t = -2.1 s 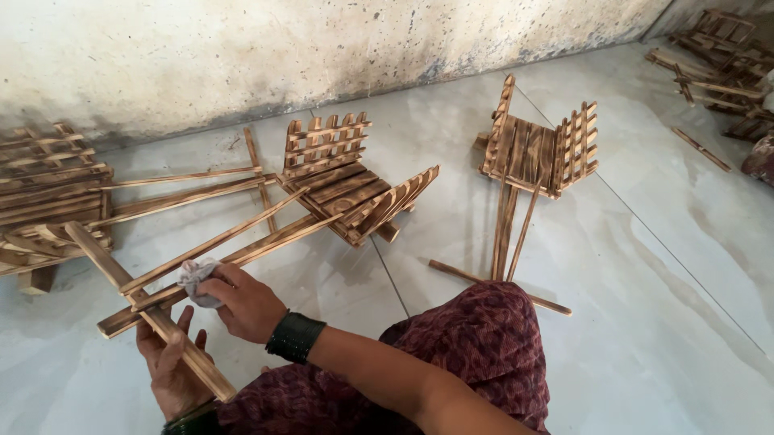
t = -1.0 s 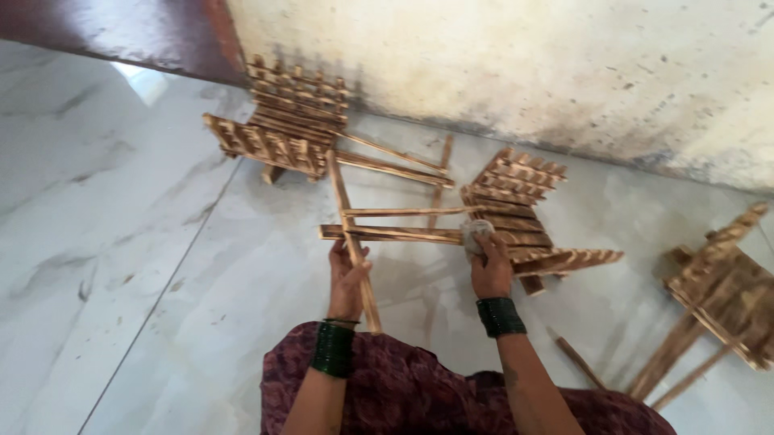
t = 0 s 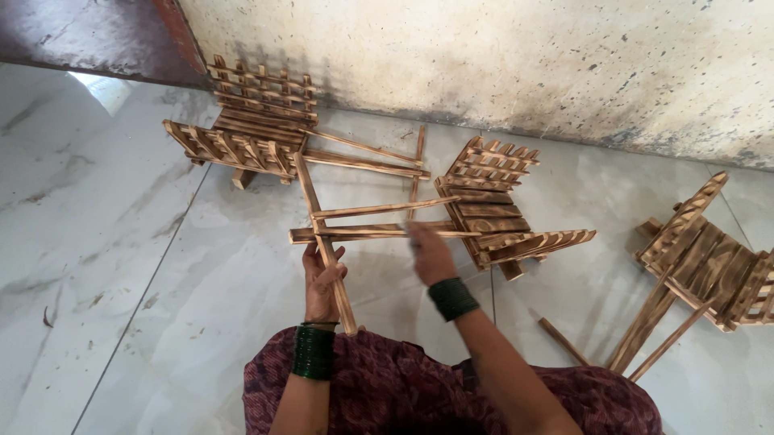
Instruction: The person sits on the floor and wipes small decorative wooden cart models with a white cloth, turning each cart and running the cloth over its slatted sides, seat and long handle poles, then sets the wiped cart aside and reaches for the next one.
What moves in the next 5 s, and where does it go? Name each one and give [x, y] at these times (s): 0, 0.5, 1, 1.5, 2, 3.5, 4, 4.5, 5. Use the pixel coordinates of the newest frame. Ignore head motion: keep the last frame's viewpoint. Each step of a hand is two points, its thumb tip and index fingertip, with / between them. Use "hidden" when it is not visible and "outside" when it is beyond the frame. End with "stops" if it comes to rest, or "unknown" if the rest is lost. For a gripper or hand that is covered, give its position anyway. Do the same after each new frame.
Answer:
wooden cart model: [483, 215] [480, 215] [480, 223] [471, 223] [473, 223] [477, 233] [475, 236] [477, 231] [477, 228]
white cloth: [412, 230] [434, 229] [424, 226] [357, 202] [301, 177] [310, 316] [518, 240] [586, 234] [663, 226]
left hand: [339, 267]/[317, 238] [340, 267]/[317, 237] [317, 266]/[298, 233] [322, 265]/[301, 235] [328, 260]/[308, 229] [311, 258]/[301, 238] [319, 259]/[303, 238] [316, 260]/[300, 240] [312, 262]/[297, 240]
right hand: [420, 245]/[408, 223] [443, 239]/[433, 227] [438, 232]/[423, 218] [367, 213]/[358, 201] [319, 193]/[305, 176] [338, 329]/[319, 326] [540, 261]/[538, 243] [677, 284]/[693, 269] [639, 255]/[650, 245]

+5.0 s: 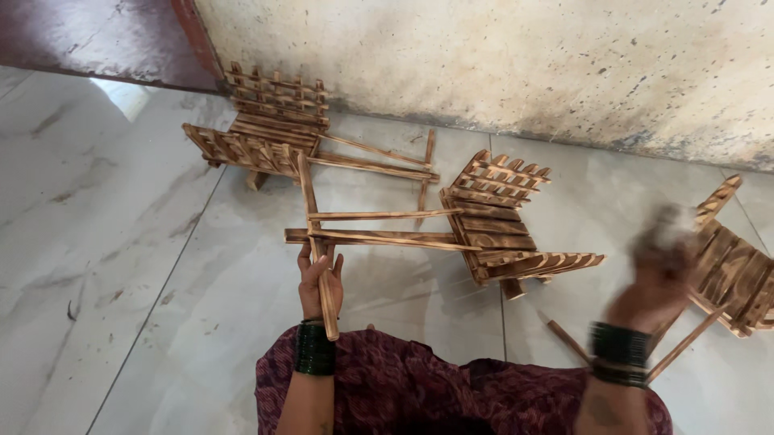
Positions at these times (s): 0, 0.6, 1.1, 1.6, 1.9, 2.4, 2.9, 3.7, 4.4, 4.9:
white cloth: [674, 226] [386, 236] [446, 240] [441, 243] [432, 212] [426, 213] [550, 267] [514, 300] [563, 275] [555, 278]
right hand: [649, 255]/[660, 245] [403, 248]/[392, 236] [450, 257]/[442, 242] [448, 250]/[437, 237] [430, 224]/[432, 210] [430, 233]/[426, 219] [528, 293]/[535, 290] [509, 309]/[527, 298] [549, 268]/[564, 269] [546, 271]/[563, 266]

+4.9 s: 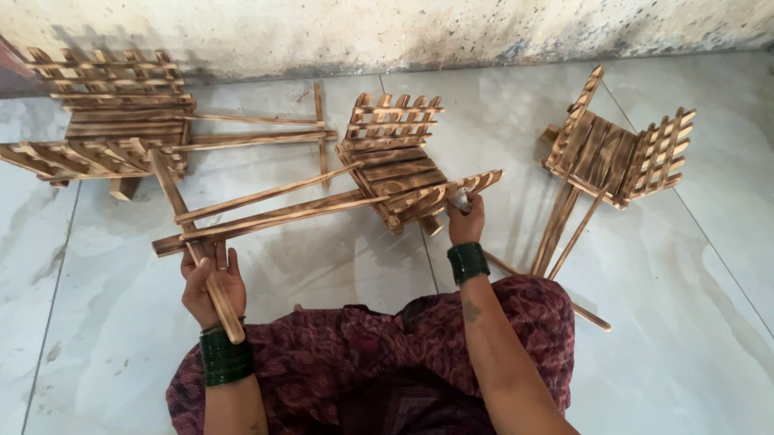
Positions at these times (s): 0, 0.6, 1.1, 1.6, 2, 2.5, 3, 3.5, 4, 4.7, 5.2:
wooden cart model: [394, 175] [373, 190] [343, 214] [338, 217] [333, 214] stops
white cloth: [461, 202] [441, 223] [411, 258] [407, 266] [443, 255] [368, 175] [343, 163] [354, 153] [359, 175] [358, 206] [350, 205]
left hand: [203, 263]/[190, 236] [176, 251]/[157, 231] [164, 244]/[130, 227] [230, 223]/[174, 215] [252, 224]/[174, 210] [248, 227]/[170, 212] [249, 228]/[173, 213] [249, 228]/[179, 210] [245, 227]/[175, 211] stops
right hand: [452, 198]/[465, 188] [424, 224]/[437, 210] [396, 257]/[406, 249] [388, 266]/[399, 260] [435, 258]/[433, 244] [379, 183]/[360, 167] [352, 182]/[343, 176] [369, 163]/[352, 158] [365, 175]/[350, 170] [356, 205]/[344, 197] [352, 210]/[335, 195]

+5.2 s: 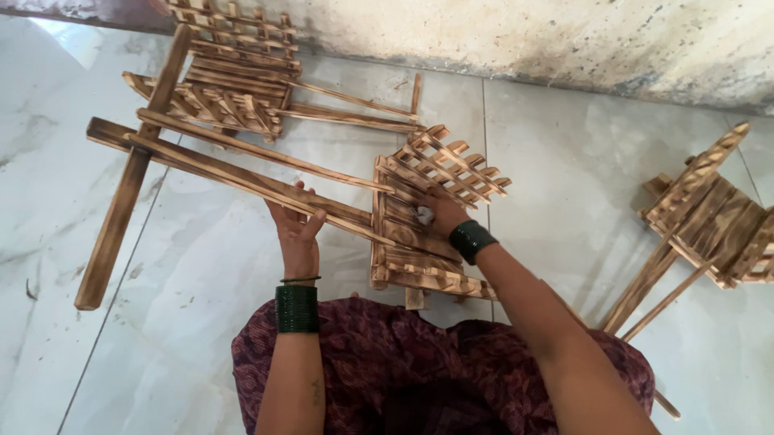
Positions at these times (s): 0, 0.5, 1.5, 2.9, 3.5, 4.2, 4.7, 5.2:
wooden cart model: [409, 226] [410, 225] [406, 222] [398, 243] [406, 233] [414, 235] [450, 244] [453, 225]
white cloth: [424, 214] [425, 228] [427, 255] [339, 200] [391, 197] [479, 285] [525, 194] [488, 131]
left hand: [323, 217]/[267, 184] [321, 218]/[262, 186] [319, 214]/[266, 181] [324, 217]/[266, 184] [324, 216]/[265, 185] [325, 227]/[277, 193] [324, 226]/[301, 209] [319, 225]/[305, 221]
right hand: [425, 220]/[413, 201] [442, 213]/[424, 198] [434, 261]/[421, 248] [357, 208]/[342, 199] [401, 189]/[388, 186] [453, 300]/[476, 271] [510, 231]/[516, 198] [484, 168]/[487, 128]

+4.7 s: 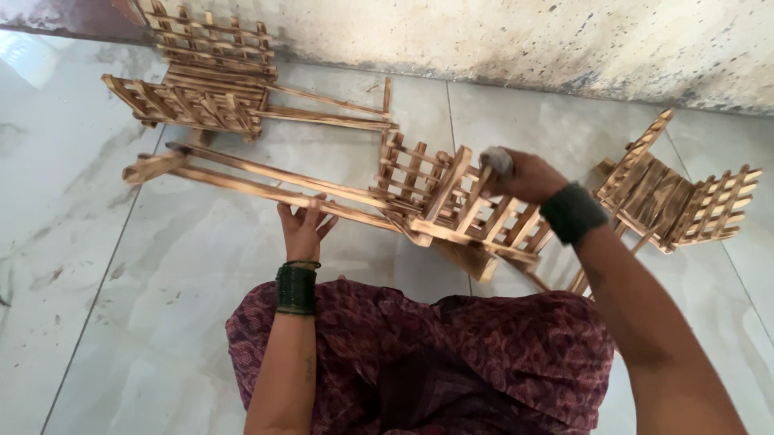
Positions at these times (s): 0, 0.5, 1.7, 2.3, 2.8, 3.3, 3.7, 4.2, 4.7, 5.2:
wooden cart model: [433, 211] [433, 198] [421, 174] [414, 175] stops
white cloth: [495, 162] [458, 113] [468, 157] [458, 164] [455, 164] [460, 163] [426, 107] [416, 152] [391, 148] [444, 132]
left hand: [317, 203]/[294, 190] [310, 207]/[296, 205] [299, 199]/[283, 203] [352, 217]/[297, 195] [401, 197]/[351, 160] [394, 170]/[374, 145] stops
right hand: [485, 194]/[487, 167] [457, 144]/[458, 111] [448, 165]/[474, 144] [446, 168]/[459, 147] [444, 171]/[459, 145] [454, 168]/[463, 147] [432, 111]/[427, 84] [419, 148]/[410, 144] [393, 144]/[388, 138] [450, 135]/[440, 130]

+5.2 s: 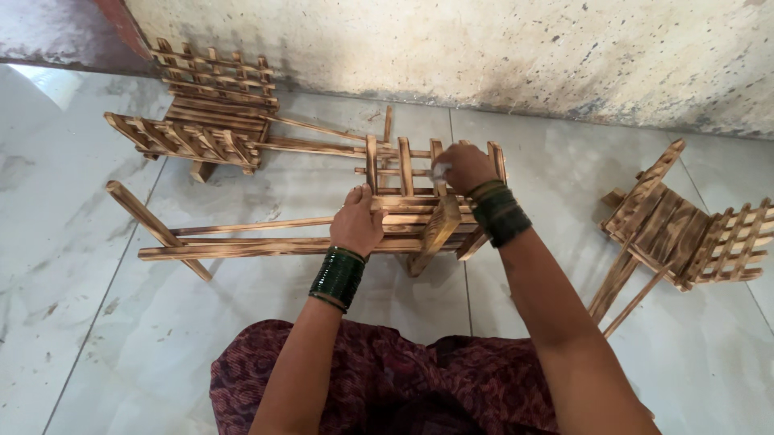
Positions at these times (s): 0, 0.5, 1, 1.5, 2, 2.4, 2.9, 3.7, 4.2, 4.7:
white cloth: [440, 170] [467, 165] [500, 157] [480, 194] [448, 263] [443, 259] [473, 231] [451, 250] [414, 239] [393, 232]
right hand: [446, 173]/[435, 168] [476, 163]/[463, 162] [502, 157]/[494, 151] [483, 209]/[482, 191] [451, 263]/[447, 249] [447, 267]/[447, 248] [470, 248]/[470, 232] [446, 265]/[438, 246] [421, 272]/[412, 247] [404, 258]/[390, 236]

